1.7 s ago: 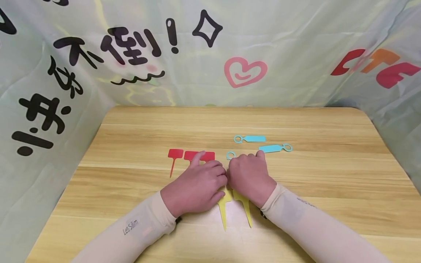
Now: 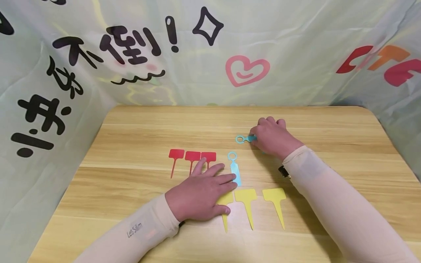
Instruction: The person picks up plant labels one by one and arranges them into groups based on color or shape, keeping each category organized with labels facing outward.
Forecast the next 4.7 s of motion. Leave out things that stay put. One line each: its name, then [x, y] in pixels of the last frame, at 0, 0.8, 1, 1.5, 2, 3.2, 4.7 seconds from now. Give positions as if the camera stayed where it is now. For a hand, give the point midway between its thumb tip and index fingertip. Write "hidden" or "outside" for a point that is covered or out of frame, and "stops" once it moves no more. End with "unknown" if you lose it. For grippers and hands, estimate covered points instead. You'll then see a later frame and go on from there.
light blue ring-top plant label: [251, 138] [247, 151] [246, 157] [244, 161] [246, 165] [248, 170] [248, 170]
light blue ring-top plant label: [284, 151] [284, 151] [284, 151] [284, 151] [284, 151] [278, 154] [268, 169]
right hand: [256, 142] [260, 159] [259, 167] [257, 171] [256, 172] [279, 155] [268, 166]

